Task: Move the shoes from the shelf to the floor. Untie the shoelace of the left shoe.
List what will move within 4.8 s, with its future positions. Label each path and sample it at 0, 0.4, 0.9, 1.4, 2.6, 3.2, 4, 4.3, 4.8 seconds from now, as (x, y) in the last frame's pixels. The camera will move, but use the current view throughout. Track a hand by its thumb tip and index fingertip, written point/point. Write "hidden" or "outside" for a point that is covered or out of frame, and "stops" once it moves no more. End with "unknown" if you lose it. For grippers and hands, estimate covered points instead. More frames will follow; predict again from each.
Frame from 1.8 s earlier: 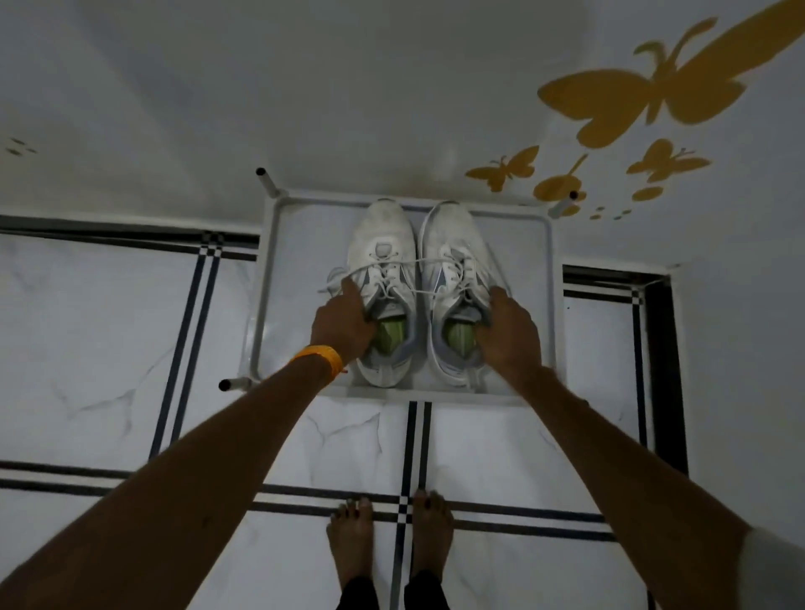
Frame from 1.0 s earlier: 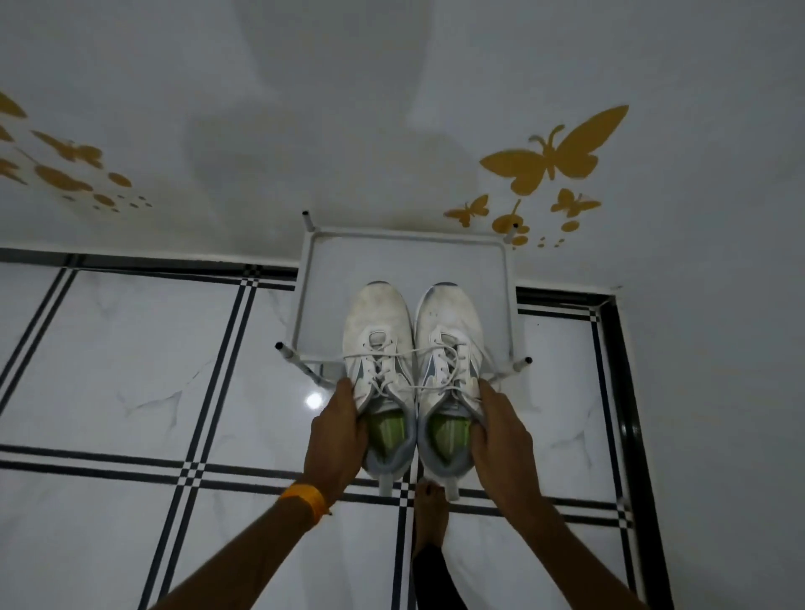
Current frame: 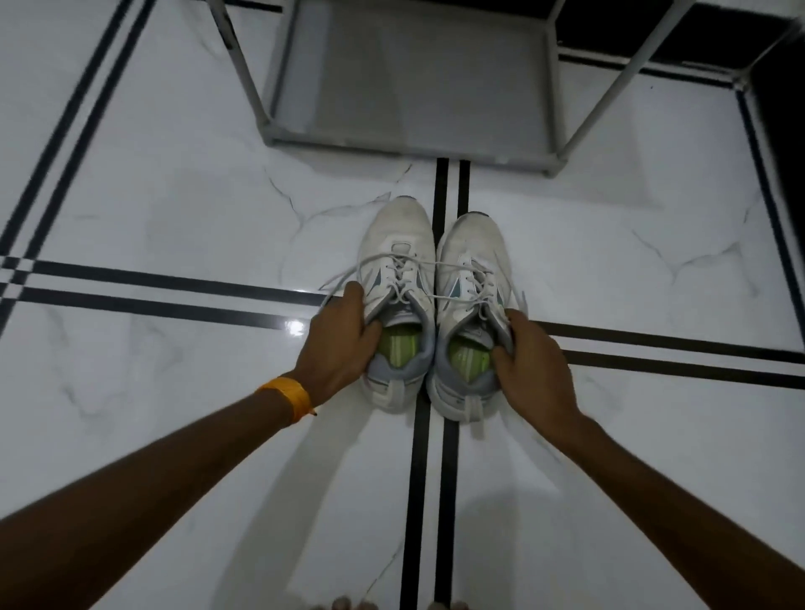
white sneaker (left foot): (398, 302) (396, 318) (393, 320) (394, 331) (389, 374) (393, 383) (391, 375) (393, 372) (394, 326)
white sneaker (right foot): (470, 316) (474, 362) stops
left hand: (380, 314)/(369, 304) (388, 285)/(383, 292) (373, 284)/(376, 301) (391, 312)/(363, 305) (450, 149)/(412, 165) (451, 197)/(449, 135) (437, 139)/(402, 169) (426, 96)/(418, 151) (203, 239)/(207, 240)
right hand: (494, 344)/(498, 319) (415, 299)/(415, 305) (427, 301)/(437, 309) (401, 312)/(455, 315) (525, 22)/outside outside/(465, 30) (480, 92)/(472, 125) (408, 175)/(441, 202) (615, 294)/(625, 309)

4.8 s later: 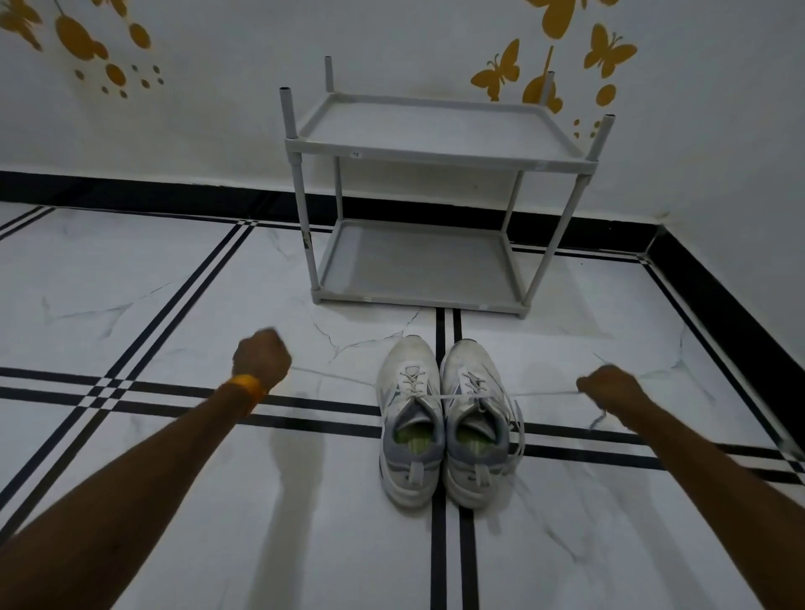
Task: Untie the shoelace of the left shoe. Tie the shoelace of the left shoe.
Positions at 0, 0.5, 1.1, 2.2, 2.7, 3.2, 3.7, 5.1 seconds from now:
left hand: (277, 351)/(277, 354) (409, 392)/(408, 393) (396, 394)/(388, 401) (394, 366)/(407, 377) (413, 372)/(418, 365) (423, 377)/(411, 366) (421, 380)/(419, 381) (379, 384)/(374, 395)
right hand: (580, 386)/(590, 395) (431, 404)/(433, 400) (447, 406)/(451, 412) (416, 383)/(415, 368) (416, 384)/(412, 371) (416, 394)/(409, 372) (421, 392)/(425, 385) (461, 407)/(464, 404)

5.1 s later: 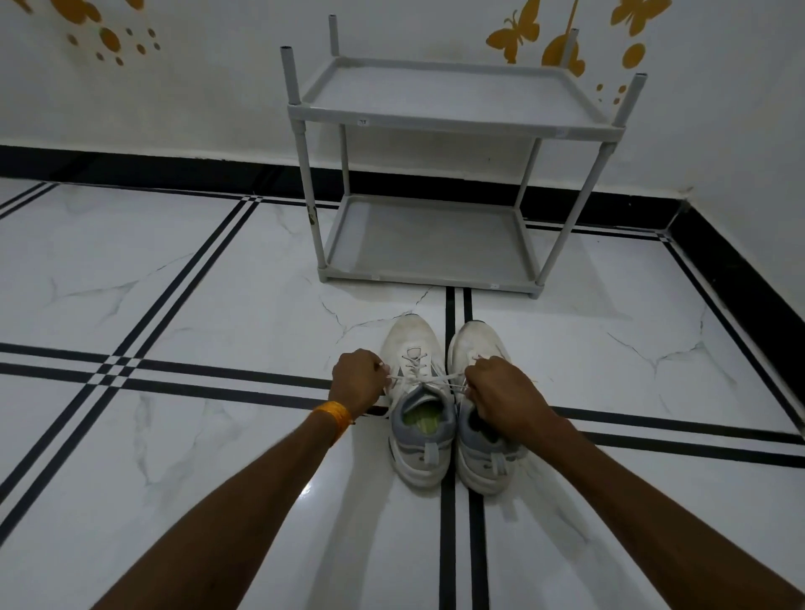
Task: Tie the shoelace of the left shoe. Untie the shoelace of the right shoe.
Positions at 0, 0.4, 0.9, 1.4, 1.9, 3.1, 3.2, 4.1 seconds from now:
white sneaker (left foot): (419, 399) (422, 400) (421, 397) (416, 399) (419, 401) (420, 405) (419, 406) (362, 404)
left hand: (388, 363)/(382, 374) (393, 379)/(391, 378) (362, 371)/(365, 372) (354, 373)/(357, 374) (424, 373)/(428, 361) (399, 373)/(396, 386) (400, 375)/(396, 388) (471, 359)/(469, 347)
right hand: (472, 387)/(474, 385) (468, 376)/(471, 385) (483, 405)/(478, 374) (487, 405)/(480, 381) (437, 393)/(439, 376) (440, 389)/(443, 396) (442, 387)/(445, 395) (504, 375)/(509, 364)

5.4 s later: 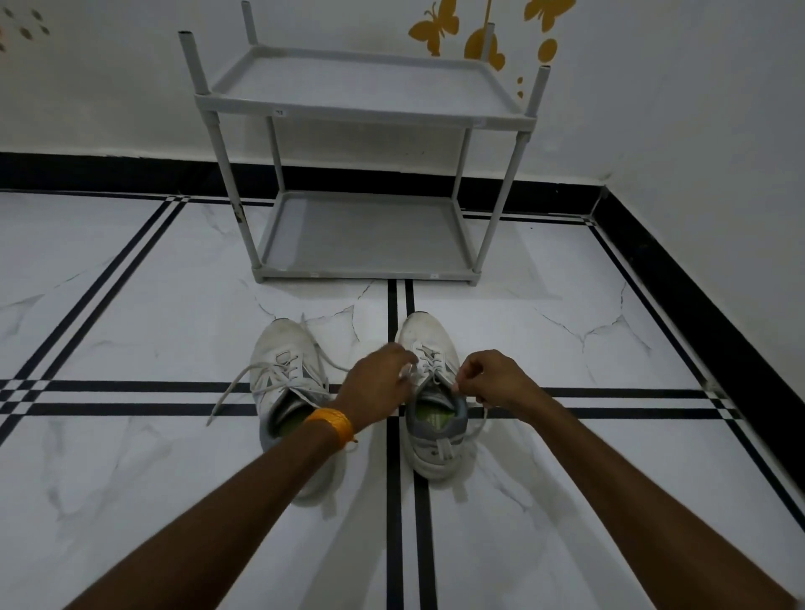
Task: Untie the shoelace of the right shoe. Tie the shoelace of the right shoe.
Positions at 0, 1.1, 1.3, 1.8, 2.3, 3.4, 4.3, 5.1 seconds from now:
white sneaker (right foot): (431, 394) (416, 404) (415, 405) (420, 408) (428, 408) (430, 409) (425, 408) (423, 407)
left hand: (410, 375)/(413, 360) (413, 394)/(392, 389) (415, 392)/(389, 391) (423, 313)/(394, 324) (441, 299)/(424, 292) (423, 302)/(425, 275) (423, 299)/(420, 314) (337, 373)/(335, 361)
right hand: (454, 388)/(459, 386) (420, 392)/(452, 393) (419, 391)/(457, 398) (441, 316)/(464, 330) (413, 239)/(439, 250) (437, 202)/(429, 211) (424, 317)/(435, 319) (532, 401)/(543, 410)

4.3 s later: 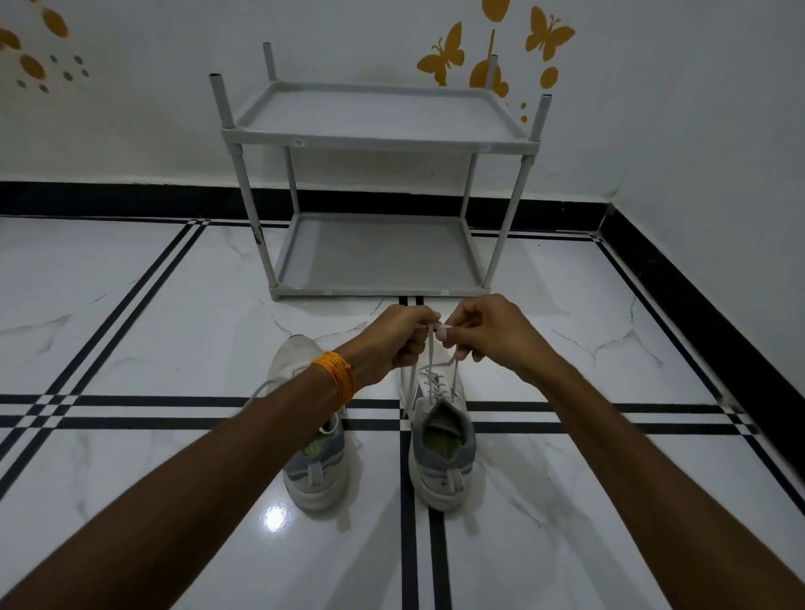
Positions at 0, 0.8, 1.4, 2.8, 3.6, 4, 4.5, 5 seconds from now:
white sneaker (right foot): (438, 419) (435, 420) (435, 422) (415, 422) stops
left hand: (434, 315)/(431, 330) (350, 388)/(349, 376) (421, 400)/(417, 393) (399, 407)/(396, 394) (393, 353)/(409, 367) (419, 374)/(425, 368) (430, 379)/(397, 360) (425, 371)/(415, 379)
right hand: (435, 332)/(446, 334) (543, 416)/(555, 425) (453, 408)/(463, 413) (410, 390)/(414, 380) (425, 395)/(418, 372) (424, 391)/(414, 372) (427, 397)/(408, 373) (424, 391)/(426, 372)

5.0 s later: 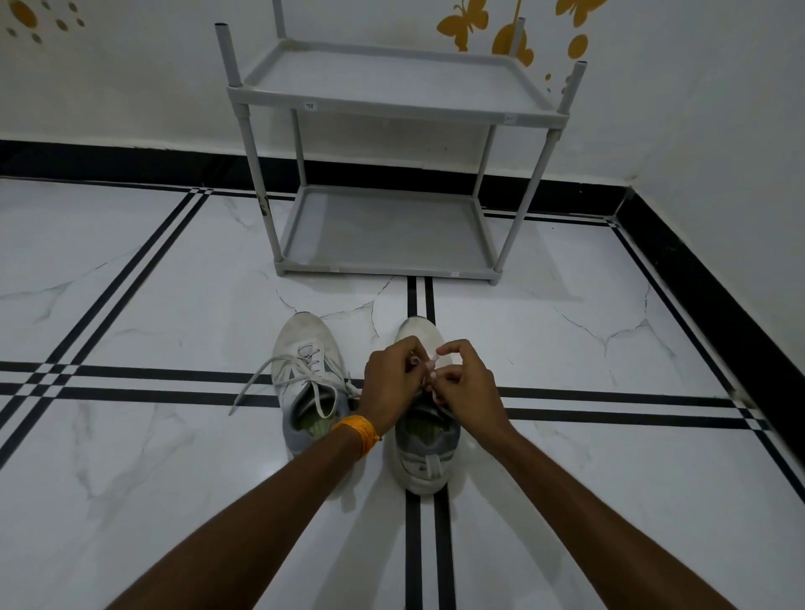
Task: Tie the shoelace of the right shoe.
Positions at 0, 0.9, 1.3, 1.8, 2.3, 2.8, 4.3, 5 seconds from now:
left hand: (437, 354)/(427, 362) (427, 374)/(427, 386) (424, 372)/(430, 379) (415, 359)/(423, 364) (375, 376)/(380, 376) (368, 376)/(364, 369) (423, 361)/(424, 344) (414, 367)/(410, 396)
right hand: (435, 374)/(439, 354) (430, 371)/(438, 359) (431, 370)/(431, 363) (446, 362)/(456, 370) (477, 388)/(485, 400) (472, 400)/(475, 424) (444, 399)/(467, 356) (449, 381)/(444, 399)

